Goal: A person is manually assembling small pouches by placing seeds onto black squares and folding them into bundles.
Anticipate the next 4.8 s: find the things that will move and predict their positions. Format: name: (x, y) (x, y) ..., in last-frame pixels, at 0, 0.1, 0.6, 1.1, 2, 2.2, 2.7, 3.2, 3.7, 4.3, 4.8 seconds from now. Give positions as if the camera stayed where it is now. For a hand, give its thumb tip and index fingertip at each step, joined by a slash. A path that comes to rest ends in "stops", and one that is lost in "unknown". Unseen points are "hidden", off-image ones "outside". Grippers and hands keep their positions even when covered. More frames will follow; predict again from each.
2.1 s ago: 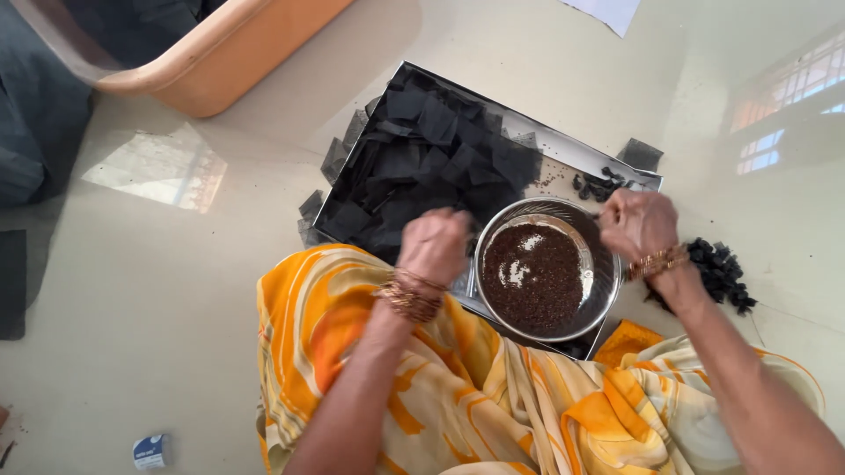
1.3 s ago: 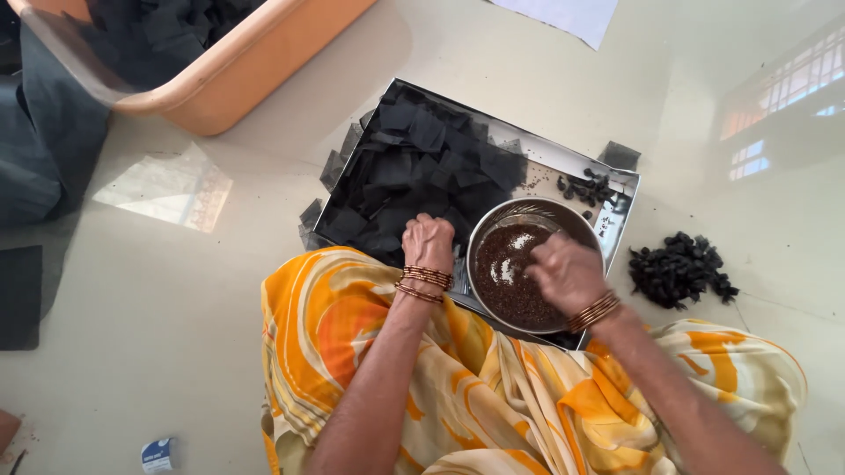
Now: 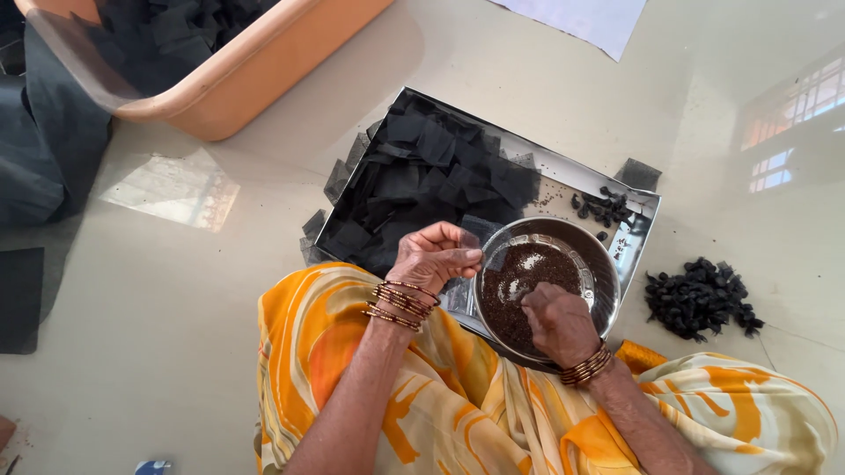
black mesh square: (481, 240) (477, 242) (520, 270) (525, 282) (530, 290) (530, 292) (536, 294) (536, 283) (531, 281) stops
left hand: (470, 248)/(468, 238) (473, 248)/(465, 246) (506, 275)/(513, 262) (513, 289)/(522, 279) (514, 285)/(520, 279) (516, 285)/(519, 282) (518, 286)/(523, 279) (515, 290)/(527, 274) (525, 277)/(526, 273) (523, 281)/(524, 276) (514, 284)/(516, 273)
right hand: (527, 309)/(526, 303) (525, 303)/(529, 304) (539, 275)/(535, 271) (566, 278)/(570, 279) (540, 289)/(543, 287) (542, 290)/(541, 285) (561, 292)/(549, 283) (548, 288)/(541, 283) (534, 294)/(535, 283) (534, 290)/(532, 284) (534, 295)/(524, 281)

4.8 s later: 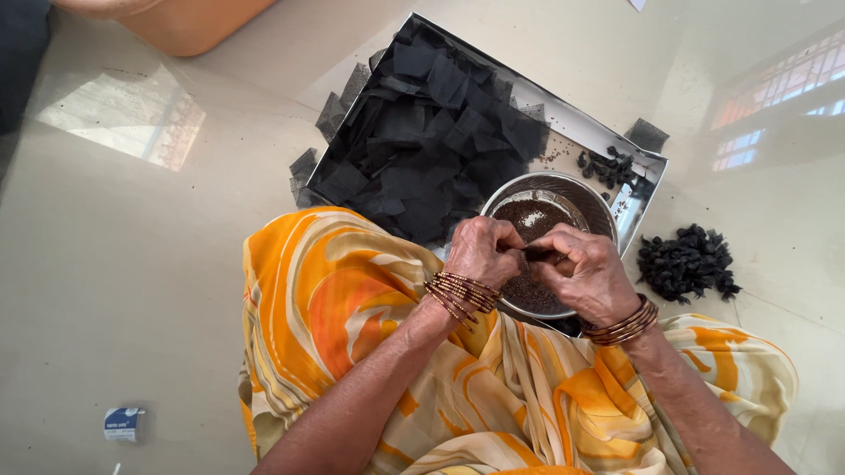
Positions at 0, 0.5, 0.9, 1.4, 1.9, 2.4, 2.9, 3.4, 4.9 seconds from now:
black mesh square: (528, 252) (531, 251) (530, 257) (535, 261) (545, 268) (546, 264) (547, 274) (557, 292) (552, 309)
left hand: (516, 254)/(519, 243) (516, 252)/(520, 244) (518, 254)/(522, 250) (522, 258)/(531, 251) (546, 253)/(536, 255) (544, 253)/(533, 256) (544, 267)/(538, 263) (549, 285)/(548, 283) (546, 306)/(536, 291)
right hand: (538, 267)/(529, 252) (539, 250)/(536, 245) (537, 261)/(531, 254) (541, 258)/(537, 259) (556, 262)/(547, 257) (557, 263)/(542, 257) (558, 278)/(543, 247) (562, 297)/(561, 284) (579, 339)/(562, 298)

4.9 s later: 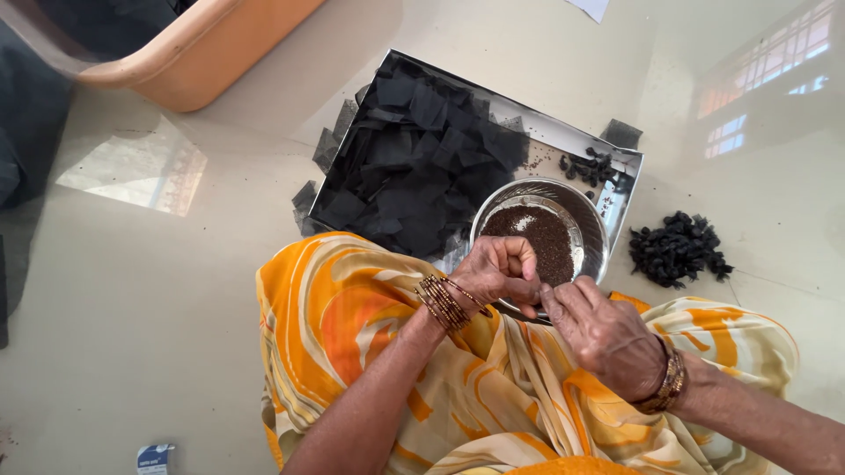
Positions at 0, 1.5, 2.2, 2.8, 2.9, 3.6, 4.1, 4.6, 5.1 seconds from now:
black mesh square: (543, 294) (554, 303) (557, 315) (556, 306) (552, 301) (559, 309) (553, 297) (553, 309) (552, 301)
left hand: (537, 292)/(526, 279) (548, 296)/(539, 300) (541, 314)/(548, 317) (538, 302)/(543, 302) (541, 296)/(541, 295) (539, 312)/(549, 314) (549, 292)/(548, 292) (544, 312)/(545, 313) (548, 301)/(544, 301)
right hand: (571, 319)/(549, 282) (570, 311)/(555, 281) (558, 316)/(567, 332) (569, 303)/(569, 324) (566, 308)/(563, 291) (555, 305)/(560, 321) (571, 309)/(557, 278) (549, 311)/(560, 328) (566, 313)/(557, 283)

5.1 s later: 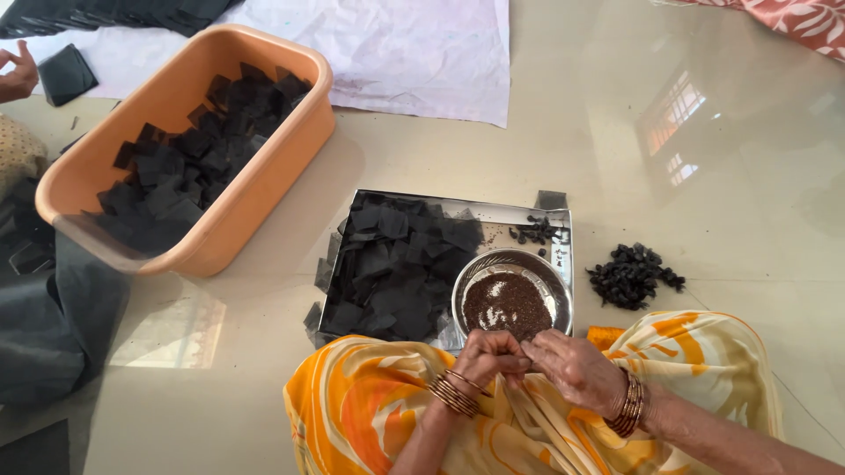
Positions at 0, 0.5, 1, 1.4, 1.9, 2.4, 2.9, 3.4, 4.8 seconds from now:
black mesh square: (527, 359) (536, 361) (526, 365) (523, 370) (498, 345) hidden hidden hidden hidden
black mesh square: hidden hidden hidden hidden hidden hidden (402, 306) (420, 319) (455, 321)
left hand: (523, 361)/(520, 361) (524, 365)/(530, 364) (522, 364)/(522, 367) (518, 375)/(520, 373) (499, 347)/(490, 347) (402, 354)/(397, 331) (399, 311)/(397, 316) (409, 313)/(410, 315) (440, 324)/(442, 317)
right hand: (543, 367)/(524, 341) (538, 367)/(541, 366) (539, 373)/(524, 350) (533, 372)/(538, 369) (509, 341)/(509, 344) (558, 258)/(576, 257) (543, 253)/(539, 250) (548, 256)/(549, 265) (485, 370)/(477, 366)

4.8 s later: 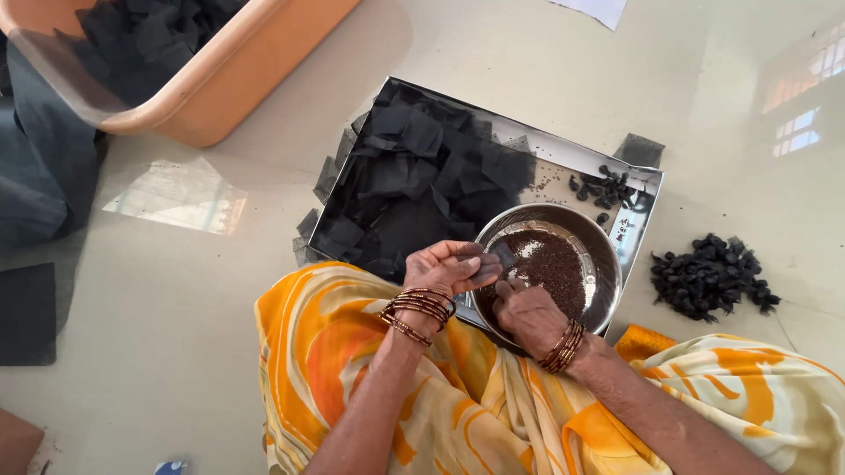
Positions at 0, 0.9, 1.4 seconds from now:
black mesh square: (495, 259) (506, 279) (507, 270)
left hand: (476, 257)/(480, 248) (502, 280)/(513, 270) (494, 270)/(504, 257)
right hand: (514, 313)/(506, 306) (534, 290)/(519, 268) (542, 270)/(540, 272)

